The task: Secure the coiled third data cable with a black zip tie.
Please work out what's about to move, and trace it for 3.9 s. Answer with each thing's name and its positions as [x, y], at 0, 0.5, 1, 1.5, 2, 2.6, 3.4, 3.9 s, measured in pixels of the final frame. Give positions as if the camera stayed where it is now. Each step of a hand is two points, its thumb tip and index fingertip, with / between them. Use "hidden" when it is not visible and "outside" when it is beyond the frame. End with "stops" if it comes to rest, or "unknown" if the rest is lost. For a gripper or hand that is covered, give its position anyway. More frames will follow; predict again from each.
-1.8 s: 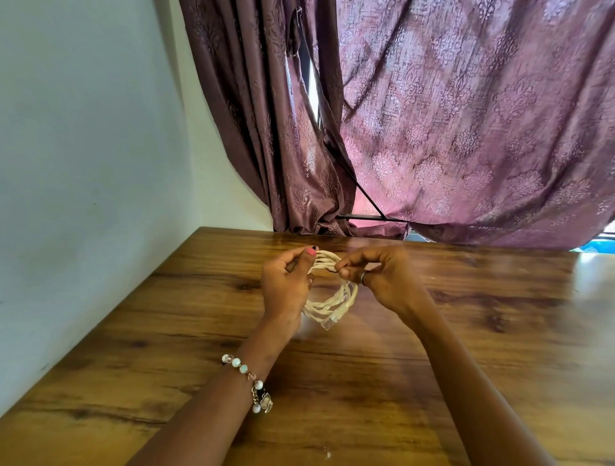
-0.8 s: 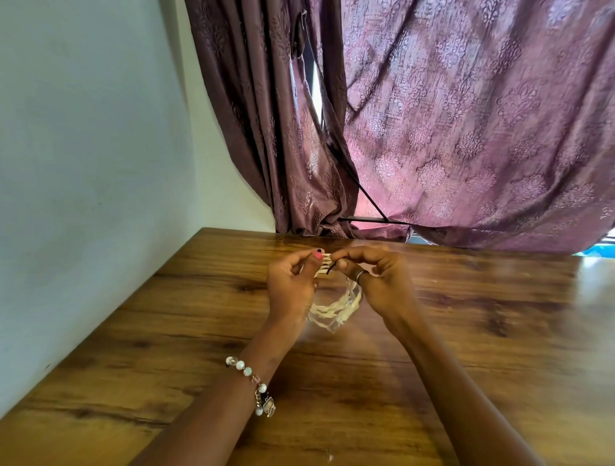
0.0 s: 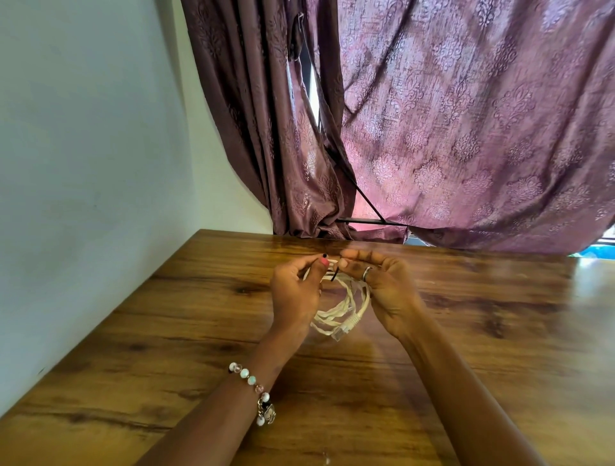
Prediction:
white twisted coiled data cable: [337, 299] [331, 297] [345, 318] [341, 316] [338, 312] [342, 317] [337, 314] [328, 308]
black zip tie: [334, 274] [319, 281] [347, 275] [356, 272] [350, 261] [362, 270] [376, 260] [367, 271]
left hand: [325, 259]/[325, 252] [319, 256]/[321, 253] [349, 277]/[352, 272] [346, 275]/[348, 272] [340, 273]/[343, 273] [345, 278]/[347, 279] [336, 276]/[339, 275] [321, 265]/[326, 272]
right hand: [340, 266]/[340, 256] [325, 282]/[321, 267] [351, 272]/[347, 273] [374, 254]/[364, 251] [354, 267]/[349, 262] [363, 269]/[363, 259] [377, 260]/[371, 250] [362, 262]/[360, 255]

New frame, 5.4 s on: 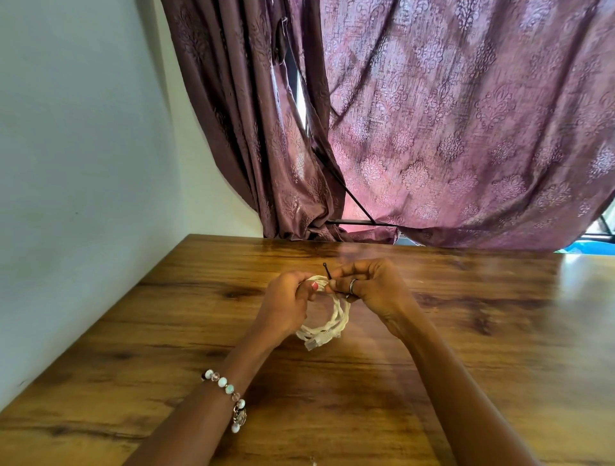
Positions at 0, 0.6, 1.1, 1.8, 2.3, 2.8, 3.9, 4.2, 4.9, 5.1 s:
white twisted coiled data cable: [320, 311] [311, 312] [304, 301] [309, 302] [306, 293] [306, 290] [325, 280] [325, 281] [326, 285] [327, 287]
black zip tie: [329, 275] [320, 286] [316, 279] [313, 275] [308, 278] [307, 273] [318, 292] stops
left hand: [313, 278]/[324, 283] [313, 269]/[320, 273] [298, 259]/[306, 258] [301, 260]/[311, 262] [292, 257]/[300, 256] [289, 256]/[297, 255] [302, 255]/[310, 253] [297, 254]/[294, 248] [310, 265]/[301, 258] [313, 266]/[316, 264]
right hand: [334, 285]/[331, 279] [341, 300]/[324, 289] [334, 288]/[329, 280] [325, 284]/[324, 286] [320, 289]/[318, 292] [309, 278]/[308, 276] [322, 272]/[317, 272] [317, 278]/[312, 275] [317, 280]/[316, 276] [323, 281]/[322, 276]

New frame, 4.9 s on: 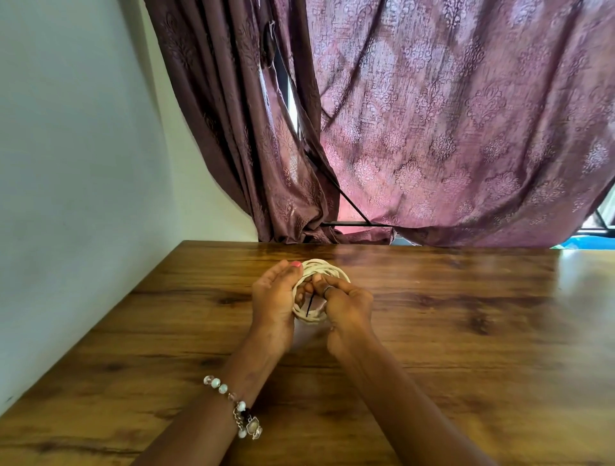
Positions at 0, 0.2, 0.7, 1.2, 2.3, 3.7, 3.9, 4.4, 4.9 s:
white twisted coiled data cable: [320, 289] [321, 290] [318, 296] [311, 302] [314, 313] stops
black zip tie: [310, 301] [315, 299] [309, 295] [294, 267] [316, 272] [321, 280] stops
left hand: [303, 269]/[295, 262] [306, 269]/[309, 268] [306, 269]/[310, 265] [301, 267]/[298, 266] [312, 271]/[311, 261] [319, 278]/[325, 263] [317, 278]/[322, 264] [315, 277]/[320, 267] [312, 278]/[317, 265]
right hand: [311, 284]/[310, 280] [317, 285]/[315, 280] [313, 288]/[309, 287] [317, 299]/[306, 285] [319, 279]/[311, 270] [334, 286]/[324, 289] [331, 287]/[323, 291] [324, 284]/[319, 286] [325, 282]/[317, 277]

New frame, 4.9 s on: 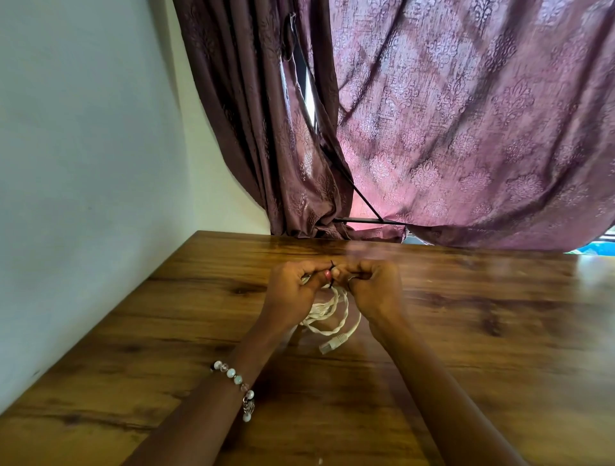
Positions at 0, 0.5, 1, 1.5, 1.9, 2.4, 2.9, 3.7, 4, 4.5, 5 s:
white twisted coiled data cable: [327, 309] [334, 313] [337, 318] [338, 316] [346, 321] [345, 315] [348, 316] [348, 311] [345, 311] stops
black zip tie: [332, 271] [339, 277] [347, 282] [343, 282] [349, 277] [342, 268] [351, 263] [344, 261] [341, 267] [351, 260] [352, 261]
left hand: [326, 271]/[332, 259] [336, 279]/[342, 271] [342, 281]/[348, 271] [350, 268]/[349, 268] [350, 278]/[352, 282] [342, 275]/[345, 280] [349, 277]/[345, 286] [347, 275]/[344, 281] [348, 278]/[348, 279] [344, 270]/[346, 275] [344, 264]/[344, 277]
right hand: [338, 276]/[332, 271] [341, 266]/[337, 268] [352, 267]/[344, 280] [357, 266]/[347, 266] [359, 259]/[349, 263] [344, 268]/[342, 265] [357, 273]/[349, 271] [358, 260]/[348, 256] [345, 263]/[337, 255] [352, 259]/[348, 252] [357, 261]/[350, 253]

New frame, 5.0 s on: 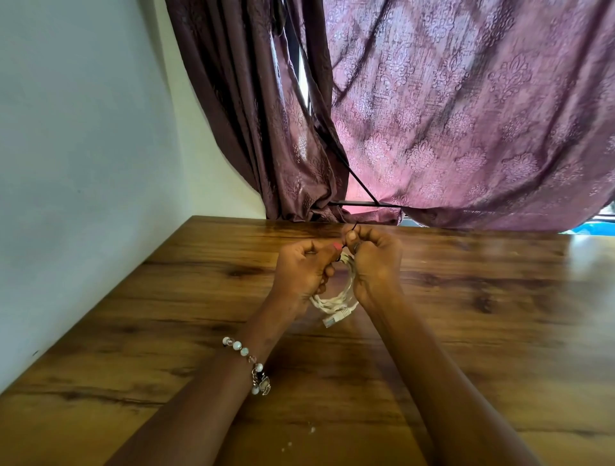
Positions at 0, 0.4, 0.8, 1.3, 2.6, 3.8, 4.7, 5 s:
white twisted coiled data cable: [335, 288] [329, 288] [330, 282] [327, 278] [332, 277] [346, 292] [347, 283] [397, 290]
black zip tie: [345, 241] [324, 245] [326, 246] [326, 242] [337, 241] [346, 254] [341, 256] [383, 259]
left hand: [337, 244]/[337, 257] [325, 243]/[321, 249] [316, 238]/[314, 242] [312, 230]/[306, 237] [321, 234]/[319, 248] [341, 254]/[345, 256] [341, 245]/[344, 253] [380, 251]/[387, 263]
right hand: [350, 241]/[343, 233] [329, 246]/[324, 235] [322, 258]/[324, 241] [323, 255]/[324, 234] [330, 250]/[330, 245] [344, 241]/[341, 242] [359, 246]/[353, 248] [412, 280]/[405, 281]

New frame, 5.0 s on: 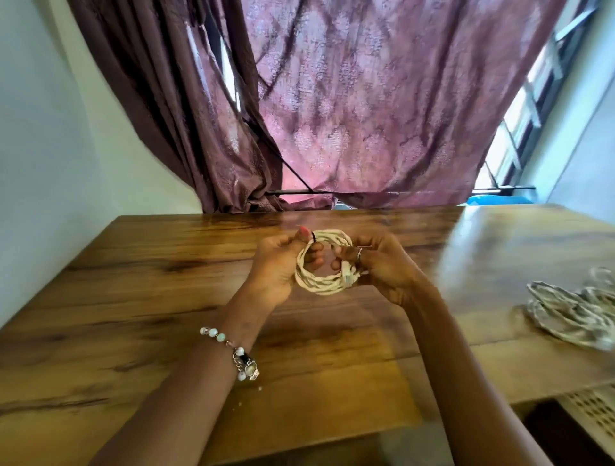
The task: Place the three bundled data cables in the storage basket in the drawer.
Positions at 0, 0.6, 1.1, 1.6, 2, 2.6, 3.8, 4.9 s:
white twisted coiled data cable: [327, 262] [489, 320] [483, 317] [517, 315] outside outside outside outside
black zip tie: [313, 236] [470, 292] [465, 291] [494, 287] hidden hidden outside outside
white loosely bundled data cable: [569, 315] [569, 315] [567, 316] outside outside outside outside outside
beige smooth coiled data cable: [603, 286] [603, 286] [603, 286] [603, 286] [603, 286] [603, 286] [614, 299] outside
left hand: [309, 230]/[316, 240] [473, 302]/[463, 304] [474, 292]/[457, 303] [501, 287]/[489, 307] outside outside [603, 283]/[570, 284] outside
right hand: [336, 251]/[332, 253] [555, 286]/[563, 319] [574, 306]/[600, 318] outside outside outside outside outside

